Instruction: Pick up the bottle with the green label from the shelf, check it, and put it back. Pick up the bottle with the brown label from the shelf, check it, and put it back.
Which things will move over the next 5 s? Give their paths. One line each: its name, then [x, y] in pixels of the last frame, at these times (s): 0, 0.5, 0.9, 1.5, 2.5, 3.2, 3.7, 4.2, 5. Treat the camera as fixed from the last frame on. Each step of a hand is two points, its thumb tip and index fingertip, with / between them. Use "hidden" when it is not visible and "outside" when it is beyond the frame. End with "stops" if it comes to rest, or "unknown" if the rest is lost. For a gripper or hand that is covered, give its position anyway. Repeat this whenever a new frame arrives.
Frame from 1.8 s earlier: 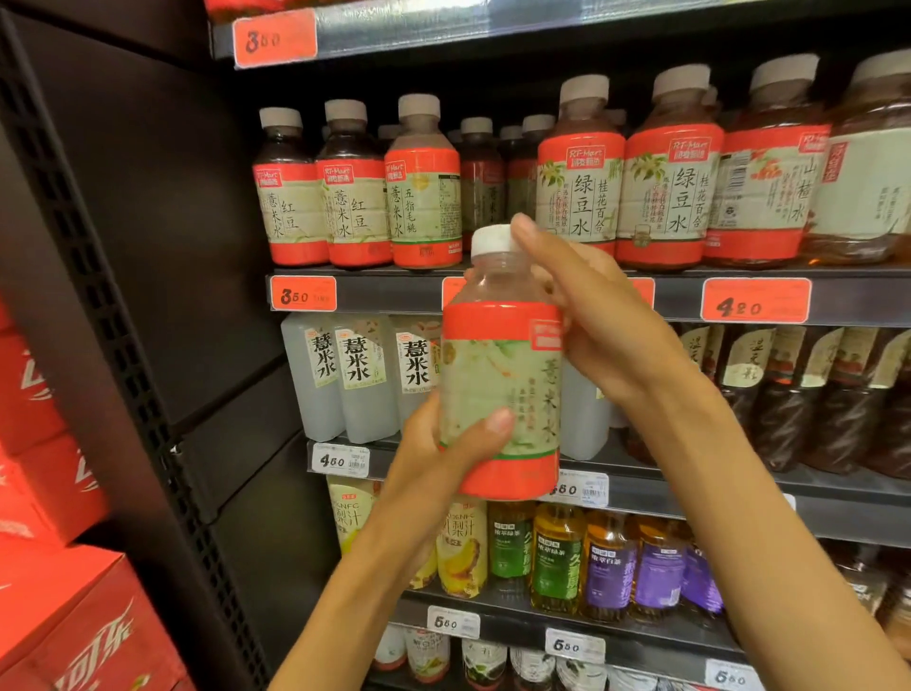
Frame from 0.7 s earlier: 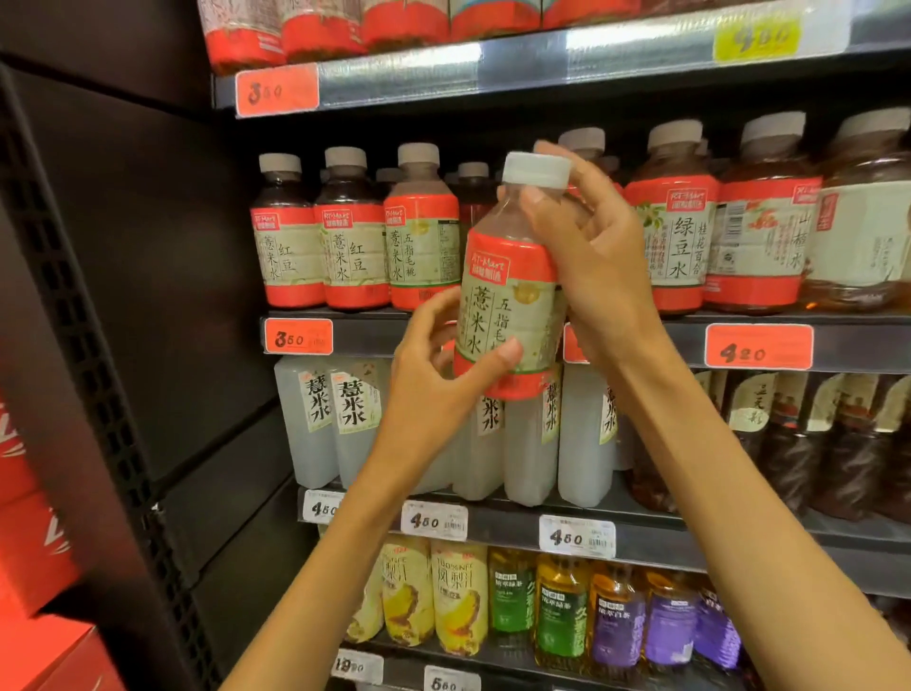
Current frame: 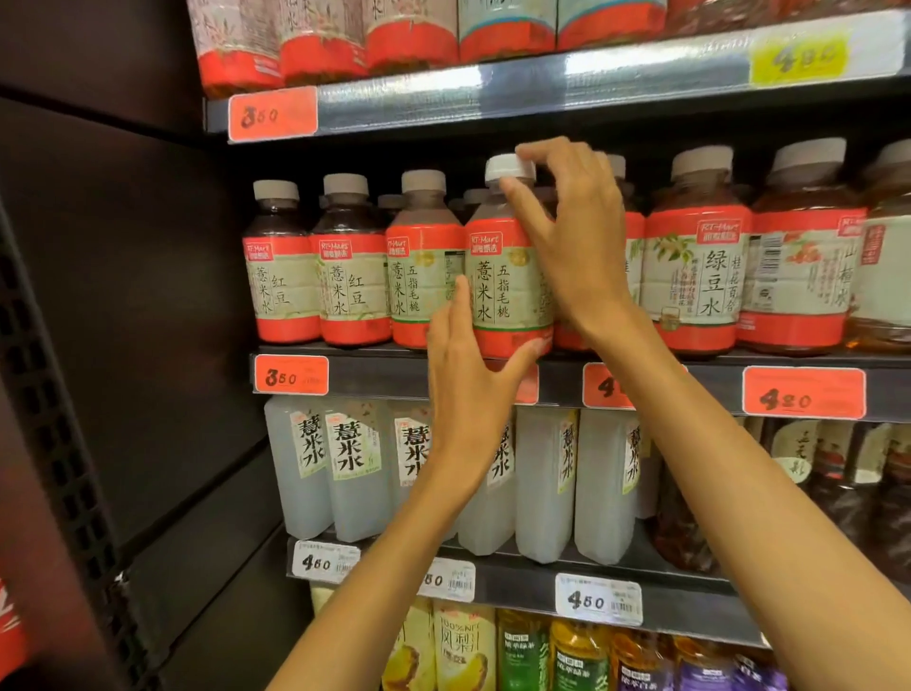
red and cream mung bean drink bottle: [623, 256] [623, 256] [623, 256] [595, 276] [610, 460] [613, 472] [636, 478] [612, 489] [594, 483]
left hand: [540, 340]/[457, 274] [532, 325]/[456, 274] [529, 321]/[464, 268] [593, 333]/[541, 277] [615, 483]/[616, 453] [605, 480]/[615, 457] [555, 480]/[708, 499] [668, 610]/[694, 540] [624, 579]/[550, 409]
right hand: [505, 177]/[520, 156] [506, 189]/[527, 146] [563, 173]/[584, 142] [576, 184]/[598, 146] [595, 289]/[574, 318] [600, 294]/[578, 333] [599, 346]/[601, 364] [577, 355]/[573, 376] [698, 536]/[585, 413]

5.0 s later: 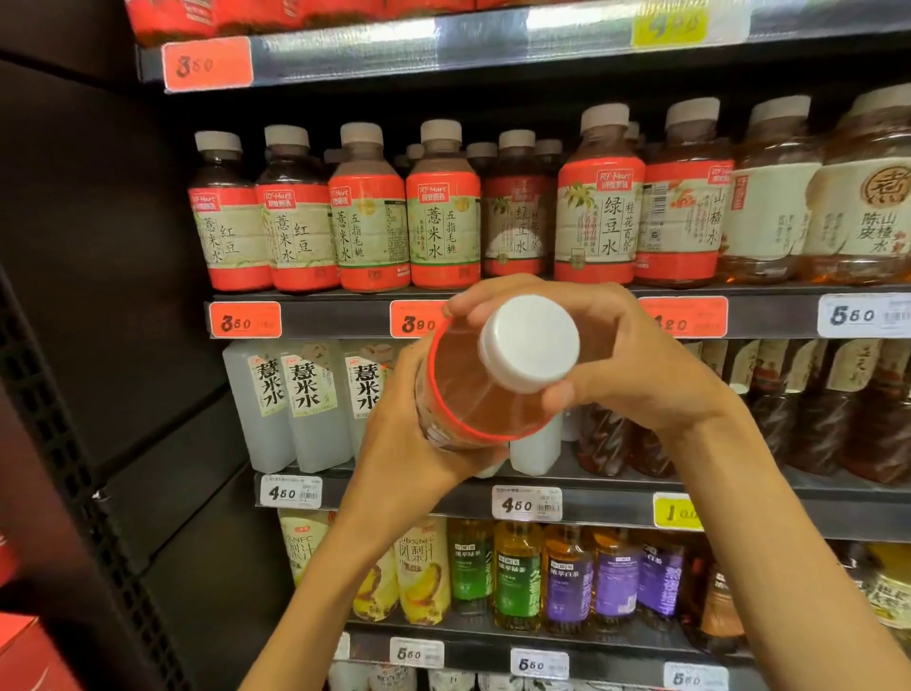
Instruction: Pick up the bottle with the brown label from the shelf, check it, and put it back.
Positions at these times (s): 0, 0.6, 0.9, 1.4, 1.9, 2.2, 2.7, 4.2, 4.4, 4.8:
red and cream mung bean drink bottle: [491, 378] [516, 352] [495, 358] [512, 267] [521, 225] [517, 213] stops
red and cream mung bean drink bottle: [599, 205] [599, 205] [599, 205] [599, 205] [599, 205] [599, 205] [599, 205] [571, 332] [558, 353] [563, 379]
left hand: [520, 456]/[465, 329] [541, 441]/[485, 347] [545, 422]/[507, 369] [543, 349]/[496, 272] [544, 275]/[488, 212] [546, 259]/[478, 209] [536, 254]/[477, 211] [566, 385]/[564, 365] [581, 368]/[560, 341] [548, 352]/[604, 369]
right hand: [528, 379]/[466, 310] [515, 234]/[480, 260] [505, 226]/[467, 255] [532, 138]/[486, 170] [533, 116]/[553, 85] [506, 149]/[535, 102] [497, 150]/[540, 111] [588, 205]/[534, 236] [564, 233]/[525, 272] [585, 224]/[542, 245]

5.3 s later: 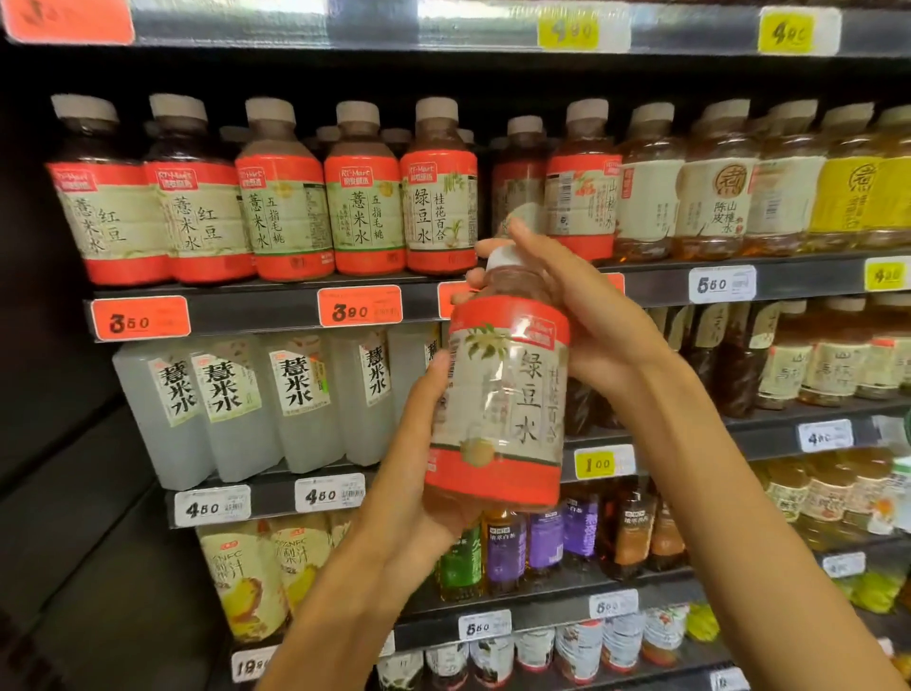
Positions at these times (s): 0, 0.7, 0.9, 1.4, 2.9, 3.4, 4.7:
red and cream mung bean drink bottle: [503, 388] [573, 375] [607, 379] [613, 371] [569, 367] [551, 337] [493, 215]
left hand: [457, 367]/[520, 366] [614, 334]/[676, 352] [676, 331]/[741, 352] [784, 418]/[688, 397] [671, 403]/[625, 368] [636, 392]/[589, 344] [537, 255]/[494, 196]
right hand: [504, 223]/[470, 247] [590, 264]/[586, 304] [635, 291]/[647, 313] [672, 258]/[614, 280] [627, 219]/[586, 242] [608, 220]/[558, 232] [526, 108]/[532, 94]

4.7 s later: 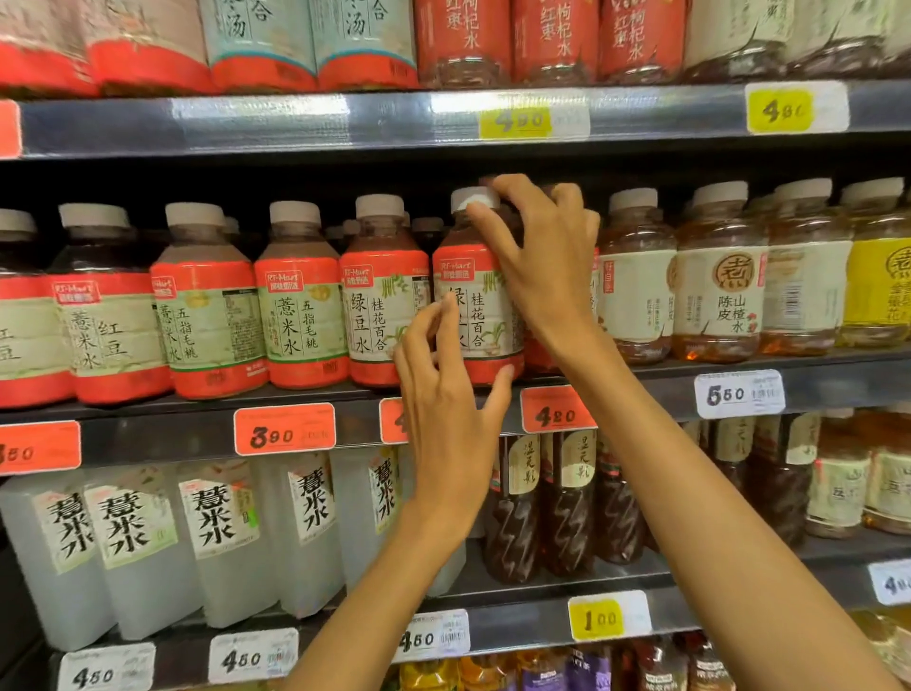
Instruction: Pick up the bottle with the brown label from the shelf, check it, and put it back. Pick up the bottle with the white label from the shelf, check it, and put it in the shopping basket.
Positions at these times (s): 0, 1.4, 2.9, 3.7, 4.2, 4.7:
red and cream mung bean drink bottle: [477, 298] [468, 317] stops
red and cream hawthorn drink bottle: [548, 335] [584, 294] outside outside outside outside
left hand: [501, 363]/[444, 298] [580, 418]/[503, 321] outside outside unknown
right hand: [474, 202]/[485, 186] [550, 273]/[603, 219] outside outside outside outside

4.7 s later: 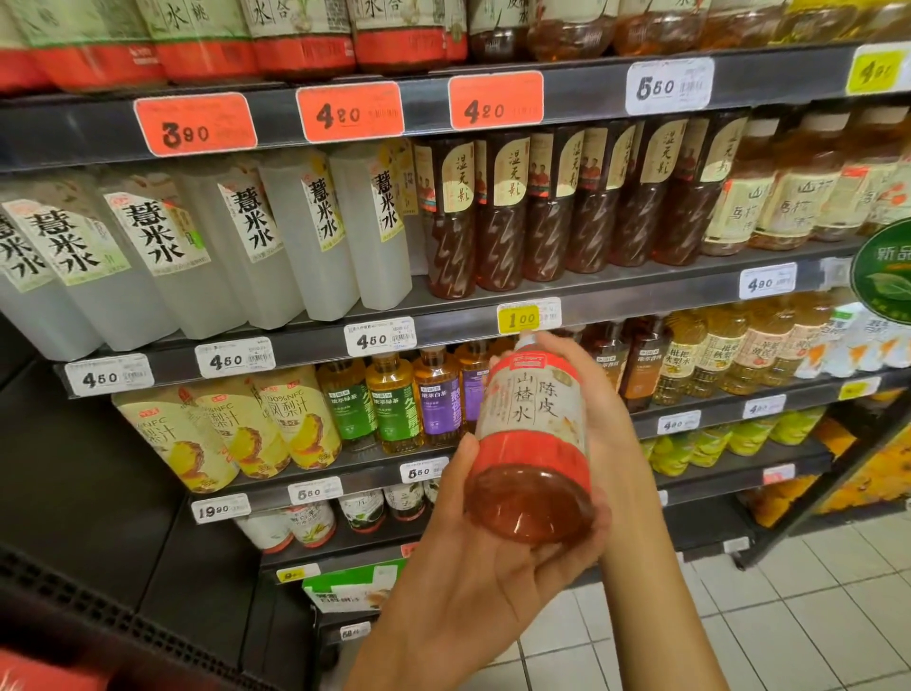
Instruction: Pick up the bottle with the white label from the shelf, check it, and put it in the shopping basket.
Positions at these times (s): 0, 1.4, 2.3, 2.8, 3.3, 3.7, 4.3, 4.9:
red and cream hawthorn drink bottle: [531, 439] [494, 399] [510, 421] [503, 410] [517, 423] [514, 418] [511, 411] [504, 417]
left hand: [496, 449]/[600, 479] [520, 468]/[462, 360] [534, 496]/[511, 422] [538, 488]/[503, 415] [525, 496]/[530, 442] [536, 491]/[502, 405] [551, 509]/[507, 414] [548, 484]/[494, 387]
right hand: [540, 333]/[527, 350] [491, 412]/[469, 299] [523, 294]/[497, 287] [511, 299]/[478, 303] [530, 272]/[475, 297] [488, 334]/[485, 319] [487, 320]/[480, 306] [470, 308]/[464, 323]

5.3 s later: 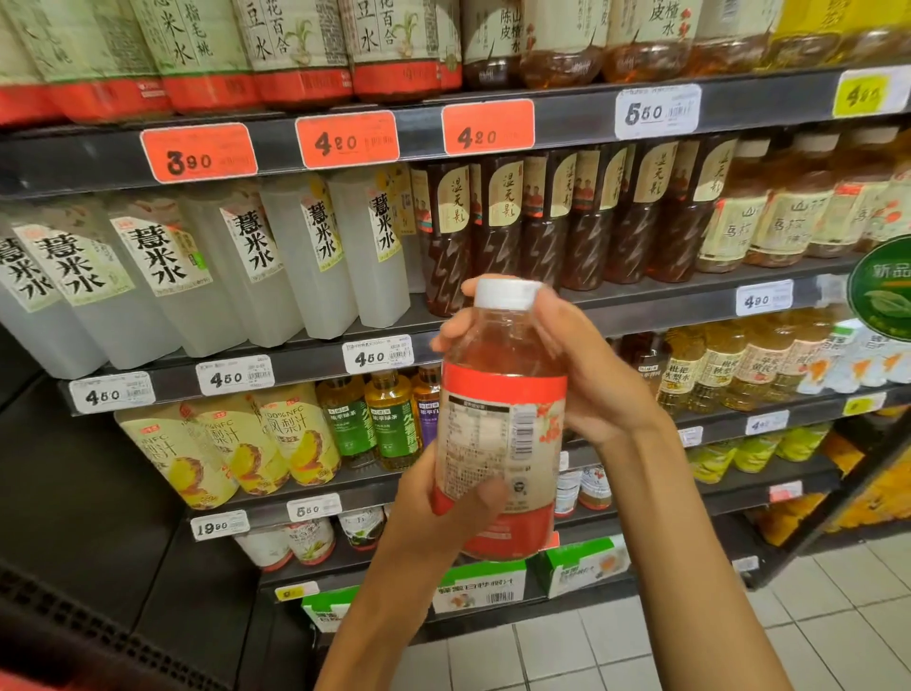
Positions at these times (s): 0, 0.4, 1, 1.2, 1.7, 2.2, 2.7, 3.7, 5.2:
red and cream hawthorn drink bottle: [501, 430] [508, 404] [516, 355] [525, 303] outside outside outside outside outside
amber drink bottle with white label: [564, 34] [564, 34] [564, 34] [564, 34] [564, 34] [564, 34] [564, 34] outside outside
left hand: [519, 526]/[503, 436] [561, 497]/[492, 389] [532, 432]/[511, 373] [564, 391]/[513, 313] [564, 85]/outside [534, 43]/outside [507, 39]/outside [614, 20]/outside [712, 90]/[674, 100]
right hand: [519, 283]/[451, 292] [490, 305]/[481, 272] [521, 229]/[485, 215] [540, 184]/[531, 153] outside outside outside outside outside

